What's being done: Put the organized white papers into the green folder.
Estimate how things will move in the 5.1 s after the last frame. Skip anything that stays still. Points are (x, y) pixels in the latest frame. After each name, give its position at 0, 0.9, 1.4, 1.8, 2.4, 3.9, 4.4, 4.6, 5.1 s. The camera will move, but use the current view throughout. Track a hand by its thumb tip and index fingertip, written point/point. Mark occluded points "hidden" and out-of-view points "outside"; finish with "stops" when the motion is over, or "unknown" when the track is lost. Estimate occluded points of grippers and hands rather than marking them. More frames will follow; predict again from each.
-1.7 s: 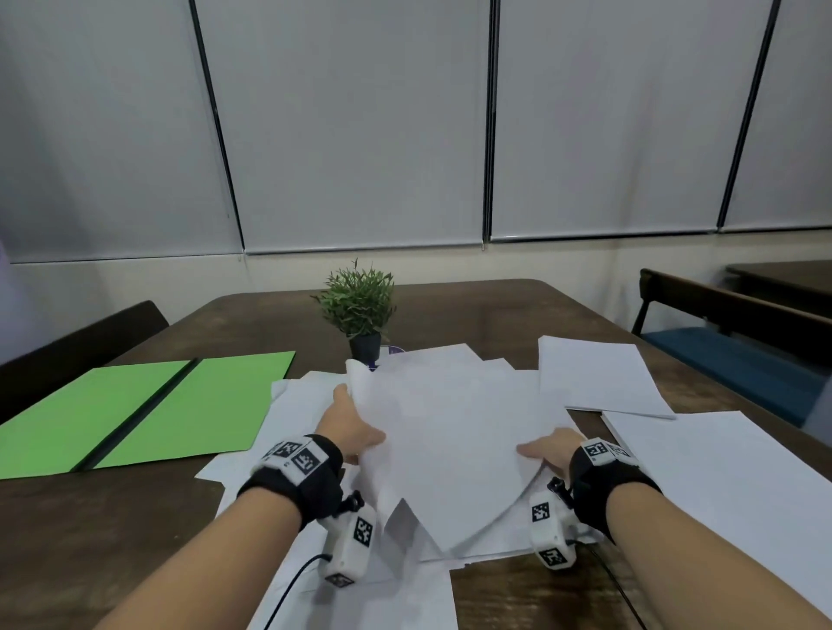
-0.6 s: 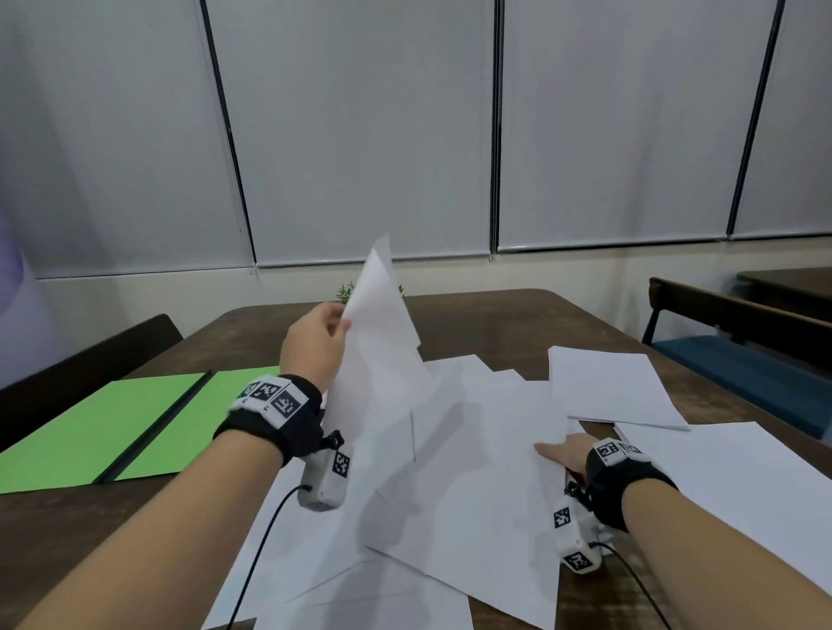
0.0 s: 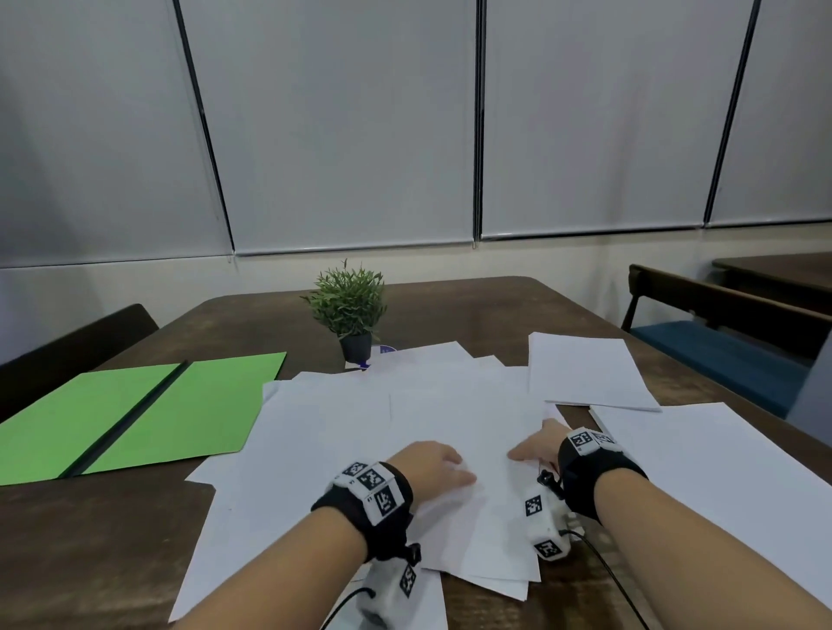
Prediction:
neat stack of white papers: (588, 370) (588, 370) (588, 370) (588, 370) (588, 370) (582, 365) (578, 342) (557, 301) (540, 302)
bunch of white sheets: (468, 468) (403, 331) (392, 351) (385, 326) (380, 352) hidden hidden hidden hidden
left hand: (472, 474)/(456, 458) (363, 302)/(329, 283) (340, 305)/(310, 289) (322, 334)/(305, 286) (331, 379)/(325, 369) (537, 374)/(527, 376) (531, 359)/(511, 371) (527, 315)/(507, 331) (505, 285)/(497, 283)
right hand: (497, 451)/(528, 441) (449, 312)/(452, 286) (441, 336)/(452, 310) (438, 340)/(435, 312) (427, 393)/(428, 375) (615, 377)/(618, 371) (611, 352)/(613, 333) (606, 330)/(607, 308) (553, 316)/(561, 298)

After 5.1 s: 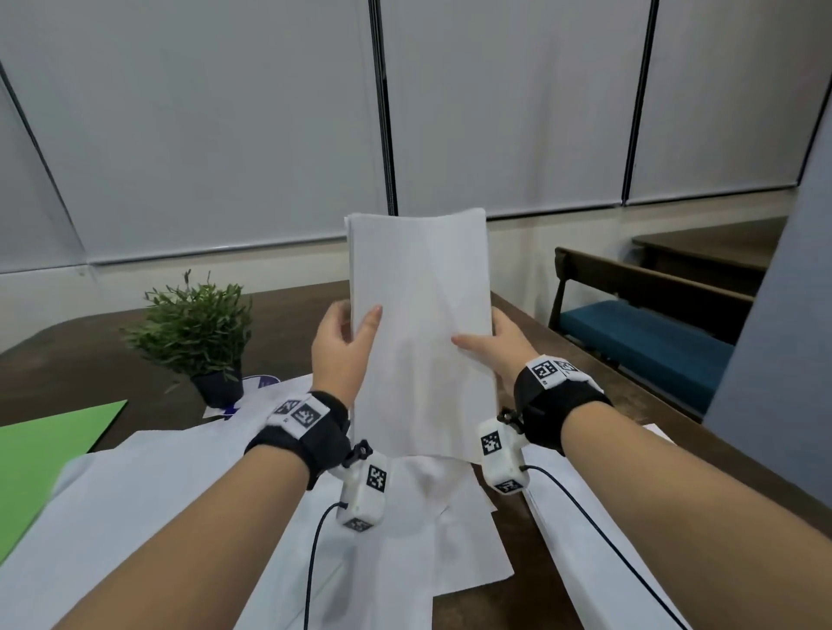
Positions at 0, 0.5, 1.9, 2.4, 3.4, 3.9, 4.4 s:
neat stack of white papers: (420, 331) (411, 314) (505, 391) (514, 400) stops
left hand: (378, 306)/(369, 302) (361, 301)/(333, 279) (452, 397)/(441, 408) (190, 566)/(144, 565) (161, 591)/(131, 575) outside outside/(72, 628)
right hand: (450, 340)/(461, 312) (449, 320)/(472, 295) (533, 376)/(573, 355) (338, 493)/(386, 499) (310, 612)/(361, 506) (339, 626)/(401, 577) (345, 627)/(407, 572)

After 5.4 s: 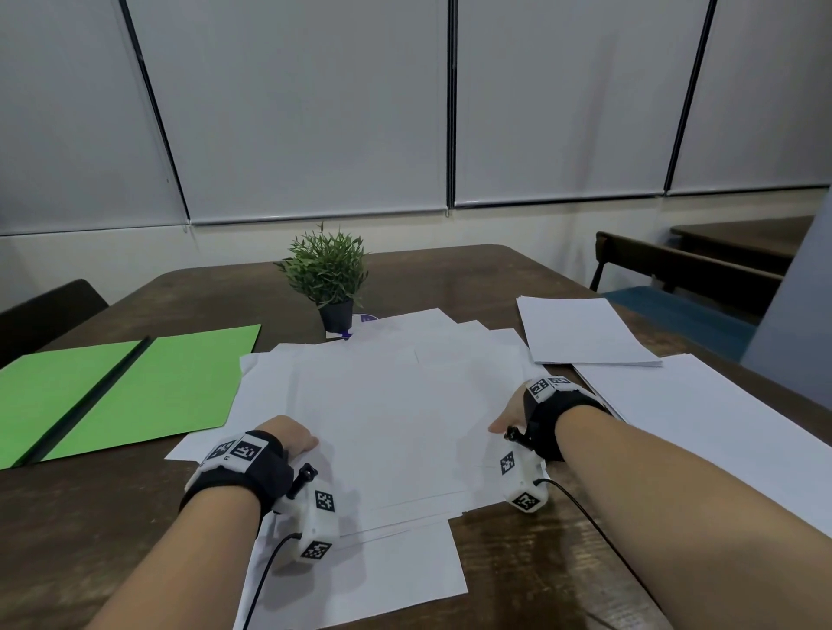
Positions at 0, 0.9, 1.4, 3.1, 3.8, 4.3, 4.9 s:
bunch of white sheets: (397, 416) (382, 391) (390, 418) (382, 404) (367, 317) (364, 304) (359, 326)
left hand: (311, 442)/(293, 445) (328, 382)/(302, 406) (320, 412)/(298, 425) (323, 375)/(312, 409) (329, 351)/(317, 320) (322, 291)/(284, 272) (307, 321)/(287, 321)
right hand: (493, 435)/(521, 420) (427, 420)/(438, 417) (483, 392)/(512, 374) (467, 399)/(470, 396) (420, 326)/(426, 312) (401, 311)/(416, 278) (398, 328)/(413, 316)

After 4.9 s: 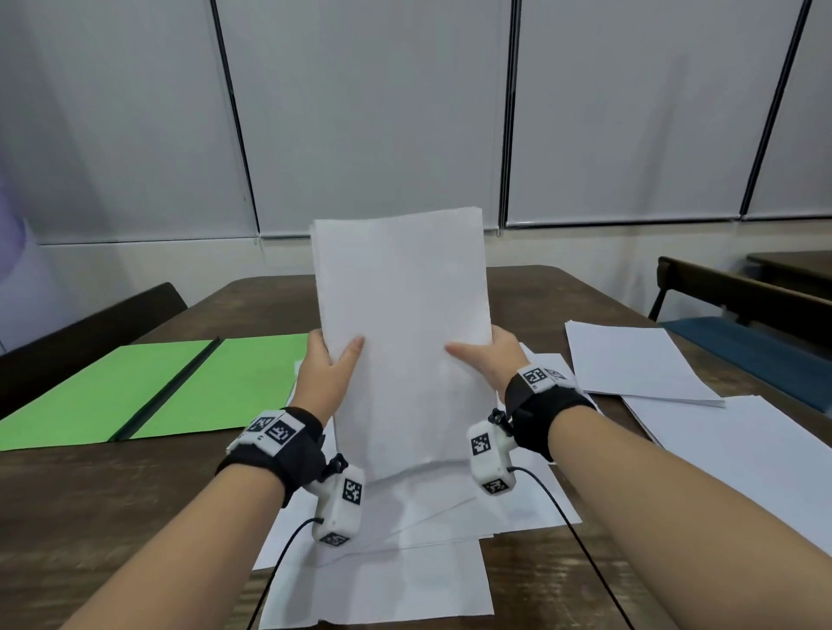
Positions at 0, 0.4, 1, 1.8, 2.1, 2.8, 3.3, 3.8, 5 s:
bunch of white sheets: (404, 340) (480, 447) (479, 447) (486, 446) (477, 429) (457, 437) (462, 434) (463, 438) (469, 446)
left hand: (358, 335)/(341, 334) (351, 445)/(314, 445) (333, 454)/(294, 435) (355, 302)/(343, 286) (422, 400)/(410, 387) (355, 454)/(317, 446) (325, 435)/(303, 427) (292, 357)/(287, 351) (270, 263)/(261, 248)
right hand: (441, 346)/(457, 336) (525, 434)/(548, 422) (528, 439)/(546, 437) (543, 388)/(554, 409) (538, 384)/(548, 407) (512, 435)/(532, 440) (518, 426)/(541, 425) (523, 443)/(539, 438) (521, 418)/(538, 443)

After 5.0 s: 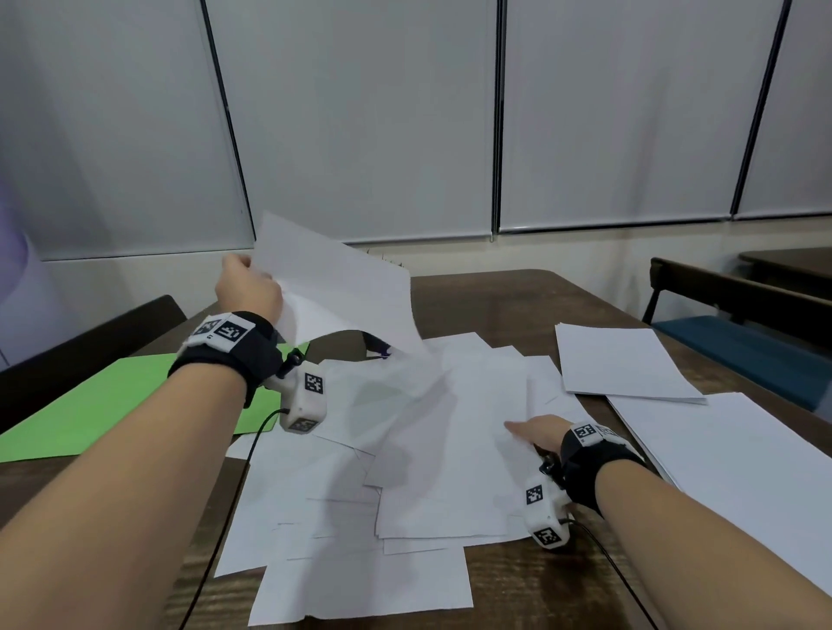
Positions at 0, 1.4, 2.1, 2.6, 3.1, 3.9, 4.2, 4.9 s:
bunch of white sheets: (458, 448) (443, 408) (426, 312) (411, 344) (401, 350) (373, 336) (368, 346) (361, 440)
left hand: (257, 275)/(250, 261) (406, 376)/(391, 397) (371, 293)/(354, 263) (366, 326)/(339, 305) (353, 378)/(349, 360) (330, 274)/(258, 220) (332, 371)/(313, 357) (295, 429)/(285, 440)
right hand: (507, 419)/(525, 443) (512, 406)/(495, 389) (469, 330)/(473, 308) (452, 358)/(456, 339) (439, 376)/(438, 362) (412, 326)/(436, 297) (414, 358)/(416, 341) (427, 423)/(461, 423)

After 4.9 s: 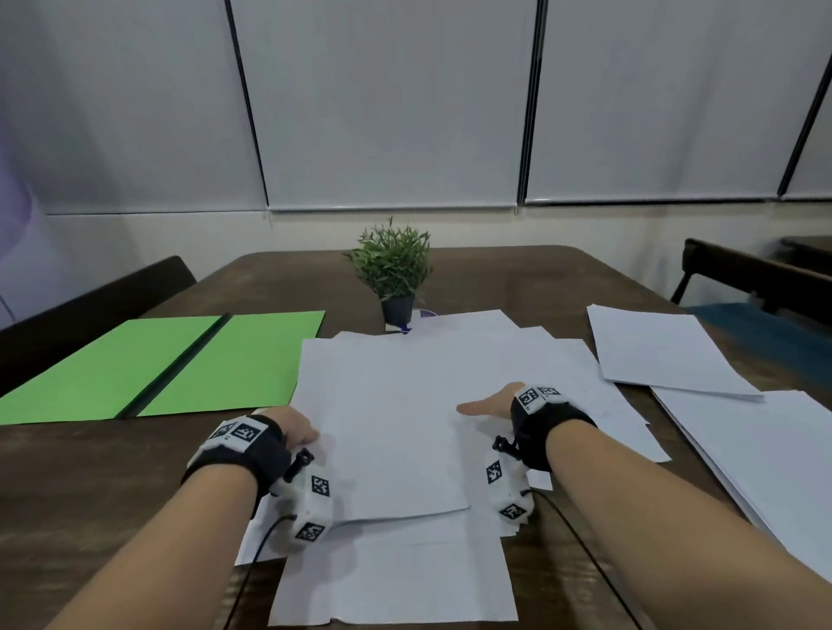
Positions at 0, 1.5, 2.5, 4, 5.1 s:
bunch of white sheets: (383, 422) (373, 433) (374, 429) (419, 273) (441, 350)
left hand: (314, 407)/(302, 417) (312, 416)/(299, 424) (308, 405)/(298, 421) (374, 292)/(353, 259) (385, 302)/(373, 301)
right hand: (457, 408)/(492, 408) (494, 427)/(522, 400) (551, 294)/(557, 295) (470, 285)/(472, 253) (492, 338)/(496, 337)

